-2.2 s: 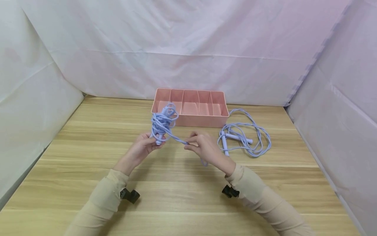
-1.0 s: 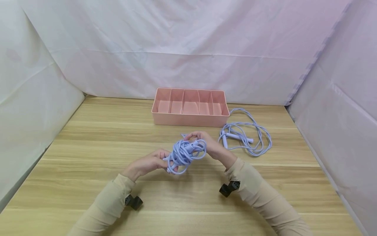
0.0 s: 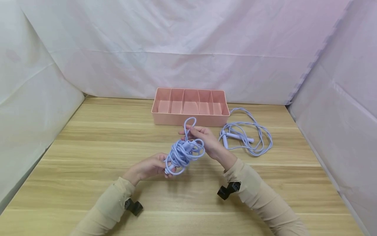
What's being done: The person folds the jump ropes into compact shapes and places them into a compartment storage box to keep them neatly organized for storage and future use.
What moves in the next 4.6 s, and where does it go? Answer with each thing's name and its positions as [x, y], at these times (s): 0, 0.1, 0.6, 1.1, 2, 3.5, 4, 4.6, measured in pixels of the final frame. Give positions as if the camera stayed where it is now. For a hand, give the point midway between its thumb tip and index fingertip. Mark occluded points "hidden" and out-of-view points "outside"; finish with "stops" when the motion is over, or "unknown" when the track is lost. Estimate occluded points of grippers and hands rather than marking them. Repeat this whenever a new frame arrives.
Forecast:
light blue jump rope: [183, 153] [183, 153] [184, 155] [182, 154] [180, 156] [175, 142] [175, 141] [176, 137]
left hand: [173, 170] [172, 170] [171, 170] [168, 168] [166, 167] [166, 155] [168, 153] [168, 150]
right hand: [185, 129] [185, 128] [187, 130] [189, 131] [181, 137] [183, 133] [184, 131] [187, 125]

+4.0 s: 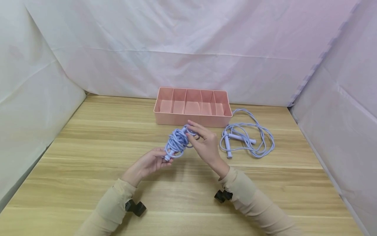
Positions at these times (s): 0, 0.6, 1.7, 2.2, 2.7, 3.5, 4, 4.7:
right hand: [187, 131] [191, 125] [185, 131] [187, 130] [186, 132] [186, 131] [185, 132] [182, 137]

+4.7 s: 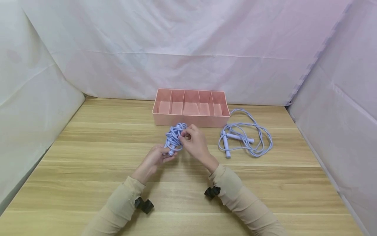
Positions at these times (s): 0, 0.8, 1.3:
light blue jump rope: [175, 138] [176, 112] [189, 92]
left hand: [172, 149] [174, 123] [189, 103]
right hand: [181, 138] [177, 123] [190, 105]

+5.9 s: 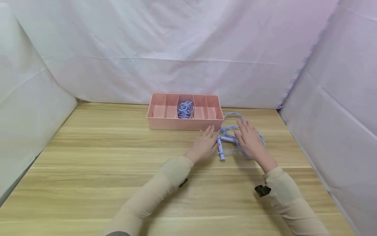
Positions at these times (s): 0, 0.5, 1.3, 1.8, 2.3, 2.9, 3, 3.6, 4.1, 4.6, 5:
light blue jump rope: [237, 139] [237, 139] [238, 136] [233, 140] [231, 141] [230, 144] [231, 144] [230, 143] [229, 142] [228, 141] [226, 140]
left hand: [220, 138] [228, 142] [222, 145] [211, 149] [221, 152] [216, 156] [216, 155] [219, 157] [218, 157] [218, 155] [216, 149]
right hand: [238, 126] [237, 131] [233, 134] [230, 137] [230, 137] unknown

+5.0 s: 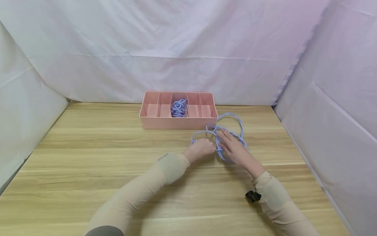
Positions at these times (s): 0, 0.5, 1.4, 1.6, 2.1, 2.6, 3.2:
light blue jump rope: [220, 139] [218, 137] [217, 131] [217, 131] [218, 130] [213, 132] [204, 129]
left hand: [210, 148] [208, 140] [206, 134] [207, 134] [206, 130] [200, 115] [186, 107]
right hand: [220, 139] [218, 138] [219, 134] [220, 133] [226, 131] [216, 130] [196, 123]

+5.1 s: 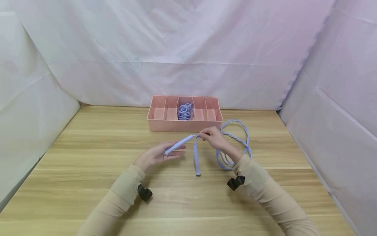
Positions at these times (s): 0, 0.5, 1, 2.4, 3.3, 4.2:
light blue jump rope: [212, 144] [210, 142] [210, 141] [208, 137] [201, 140] [203, 158]
left hand: [180, 144] [187, 142] [188, 148] [181, 143] [175, 135] [186, 153]
right hand: [200, 137] [195, 128] [198, 124] [200, 120] [200, 144] [188, 141]

